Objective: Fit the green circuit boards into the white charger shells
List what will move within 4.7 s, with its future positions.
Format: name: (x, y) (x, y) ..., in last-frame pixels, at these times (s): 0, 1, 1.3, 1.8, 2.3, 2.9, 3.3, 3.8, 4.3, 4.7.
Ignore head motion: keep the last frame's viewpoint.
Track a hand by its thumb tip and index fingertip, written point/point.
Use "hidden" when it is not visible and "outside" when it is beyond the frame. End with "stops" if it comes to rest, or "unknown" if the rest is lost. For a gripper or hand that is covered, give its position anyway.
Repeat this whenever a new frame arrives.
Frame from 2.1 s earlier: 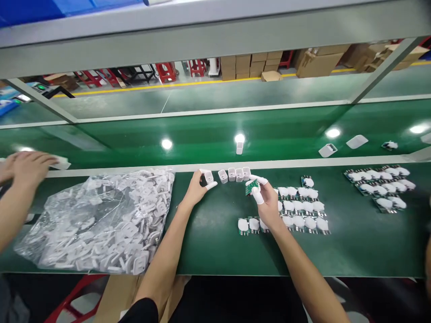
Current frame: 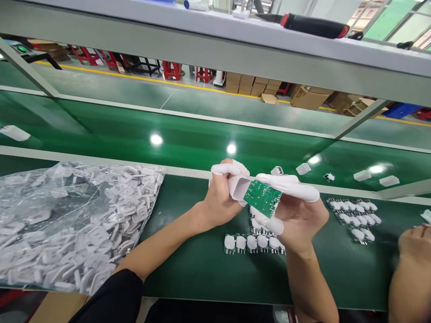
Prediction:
green circuit board: (263, 197) (252, 197) (251, 196) (246, 185) (242, 178) hidden hidden hidden hidden hidden
white charger shell: (239, 187) (237, 185) (236, 184) (239, 178) (249, 179) (247, 158) (215, 150) (186, 153) (138, 147) (138, 147)
white charger shell: (303, 168) (303, 168) (303, 168) (303, 168) (303, 168) (303, 168) (303, 168) (303, 168) (219, 159) (198, 157)
green circuit board: (329, 177) (329, 177) (329, 177) (329, 177) (329, 177) (329, 177) (329, 177) (329, 177) (329, 177) (292, 172)
left hand: (260, 196)/(239, 177) (264, 207)/(246, 178) (264, 206)/(246, 179) (260, 196)/(245, 176) (263, 189)/(251, 176) (225, 147)/(234, 152) (209, 140)/(208, 145) (194, 158)/(189, 147) (213, 163)/(213, 153) (215, 161)/(212, 158)
right hand: (255, 223)/(281, 187) (242, 217)/(265, 187) (243, 212)/(262, 187) (241, 196)/(250, 177) (247, 197)/(247, 169) (263, 185)/(284, 156) (262, 180)/(274, 160) (228, 182)/(227, 174) (225, 162)/(222, 155) (238, 166)/(238, 156)

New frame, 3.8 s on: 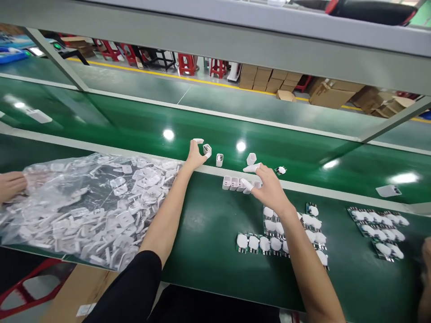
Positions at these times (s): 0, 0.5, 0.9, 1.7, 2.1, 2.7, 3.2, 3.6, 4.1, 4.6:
white charger shell: (207, 150) (168, 142) stops
white charger shell: (251, 159) (241, 157) (226, 153) (250, 159) (266, 183) (263, 183) (264, 183) (267, 181) (280, 182) (278, 178)
green circuit board: (281, 170) (281, 170) (280, 169) (279, 167) (286, 195) (278, 194) (278, 194) (274, 186) (275, 179) (273, 174)
left hand: (209, 154)/(205, 143) (229, 160)/(229, 151) (231, 158)/(228, 155) (252, 176)/(260, 159) (266, 201)/(286, 175) (270, 205)/(282, 179) (266, 200)/(287, 176) (268, 202)/(284, 175) (273, 202)/(280, 178) (270, 200)/(274, 167)
right hand: (245, 181)/(244, 173) (240, 160)/(237, 153) (253, 165)/(253, 155) (276, 176)/(284, 158) (274, 209)/(305, 184) (267, 205)/(294, 183) (270, 202)/(294, 183) (266, 198)/(285, 171) (258, 194)/(284, 173) (259, 191)/(276, 177)

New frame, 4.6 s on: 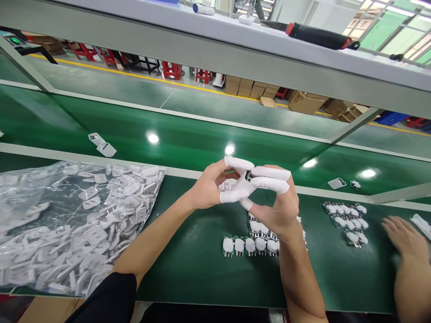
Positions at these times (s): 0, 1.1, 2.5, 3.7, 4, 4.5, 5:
white charger shell: (211, 186) (211, 186) (219, 178) (232, 186) (232, 186) (232, 187) (238, 185)
white charger shell: (246, 180) (197, 156) (85, 138) stops
green circuit board: (253, 213) (253, 213) (243, 212) (249, 197) (248, 197) (246, 195) (240, 186)
left hand: (247, 201)/(250, 169) (207, 168)/(203, 151) (212, 185)/(214, 176) (240, 201)/(250, 182) (240, 203)/(247, 182) (238, 198)/(248, 181) (238, 200)/(245, 178)
right hand: (238, 193)/(250, 179) (269, 169)/(264, 166) (248, 217)/(247, 214) (244, 206)/(256, 184) (243, 207)/(255, 185) (241, 205)/(252, 185) (239, 208)/(256, 171)

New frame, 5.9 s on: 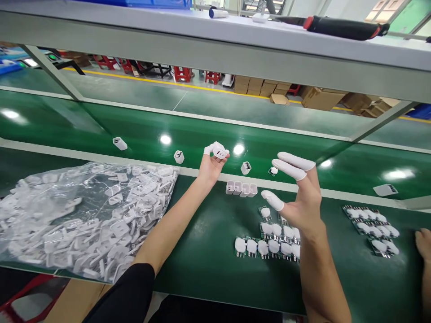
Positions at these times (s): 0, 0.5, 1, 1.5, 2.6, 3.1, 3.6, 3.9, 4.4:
white charger shell: (220, 152) (210, 156) (87, 155) stops
white charger shell: (230, 188) (230, 188) (231, 185) (214, 164) (257, 192) (252, 192) (252, 192) (256, 191) (225, 156)
green circuit board: (273, 170) (273, 170) (273, 170) (243, 165) (277, 208) (265, 205) (264, 202) (257, 191) hidden
left hand: (217, 144)/(217, 148) (214, 160)/(208, 151) (226, 189)/(229, 179) (224, 173)/(226, 163) (255, 202)/(274, 179) (257, 207)/(275, 182) (258, 209)/(272, 185) (258, 210)/(265, 177) (217, 141)/(219, 146)
right hand: (262, 188)/(275, 162) (256, 184)/(252, 173) (264, 173)/(259, 161) (252, 174)/(246, 168) (267, 219)/(290, 198) (260, 217)/(279, 198) (262, 213)/(275, 197) (255, 212)/(276, 176) (280, 217)/(297, 187)

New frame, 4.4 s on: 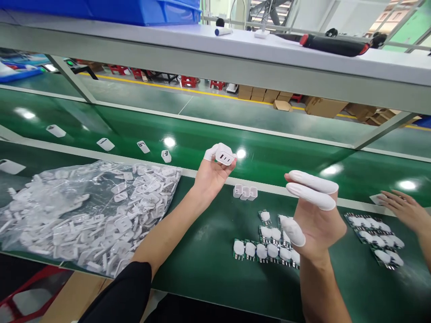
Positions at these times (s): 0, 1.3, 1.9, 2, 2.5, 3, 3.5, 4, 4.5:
white charger shell: (224, 155) (216, 184) (206, 163) (199, 163) stops
white charger shell: (238, 191) (238, 191) (238, 191) (238, 191) (235, 184) (231, 179) (251, 186) (253, 198) (253, 200)
green circuit board: (265, 216) (265, 216) (265, 216) (265, 216) (266, 216) (269, 197) (279, 202) (268, 205) (268, 208)
left hand: (220, 144)/(221, 148) (216, 178)/(215, 178) (223, 174)/(215, 160) (233, 190)/(230, 171) (238, 190)/(235, 184) (236, 186)/(231, 179) (252, 195)/(257, 179) (259, 206)/(270, 189) (257, 205)/(272, 189)
right hand: (276, 216)/(291, 187) (327, 227)/(358, 211) (291, 180)/(291, 172) (277, 174)/(271, 167) (261, 215)/(266, 204) (269, 208)/(265, 196) (274, 212)/(285, 190) (264, 213)/(276, 198) (264, 215)/(276, 200)

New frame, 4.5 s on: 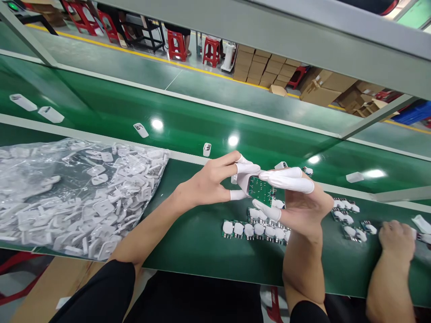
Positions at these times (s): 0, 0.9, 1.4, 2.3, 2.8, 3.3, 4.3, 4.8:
white charger shell: (245, 183) (244, 184) (247, 179) (254, 182) (256, 185) (255, 190) (260, 196) (264, 196)
green circuit board: (261, 191) (257, 190) (253, 175) (259, 179) (258, 186) (258, 191) (263, 197) (269, 197)
left hand: (249, 188)/(267, 171) (245, 188)/(259, 176) (253, 196)/(249, 179) (254, 199)/(257, 175) (257, 205)/(263, 168) (255, 205)/(264, 172) (254, 209)/(267, 178) (254, 206)/(266, 181)
right hand: (256, 198)/(270, 182) (254, 199)/(265, 182) (250, 193)/(258, 166) (256, 185)/(254, 175) (261, 189)/(274, 179) (259, 193)/(262, 205) (255, 204)/(264, 181) (254, 202)/(264, 181)

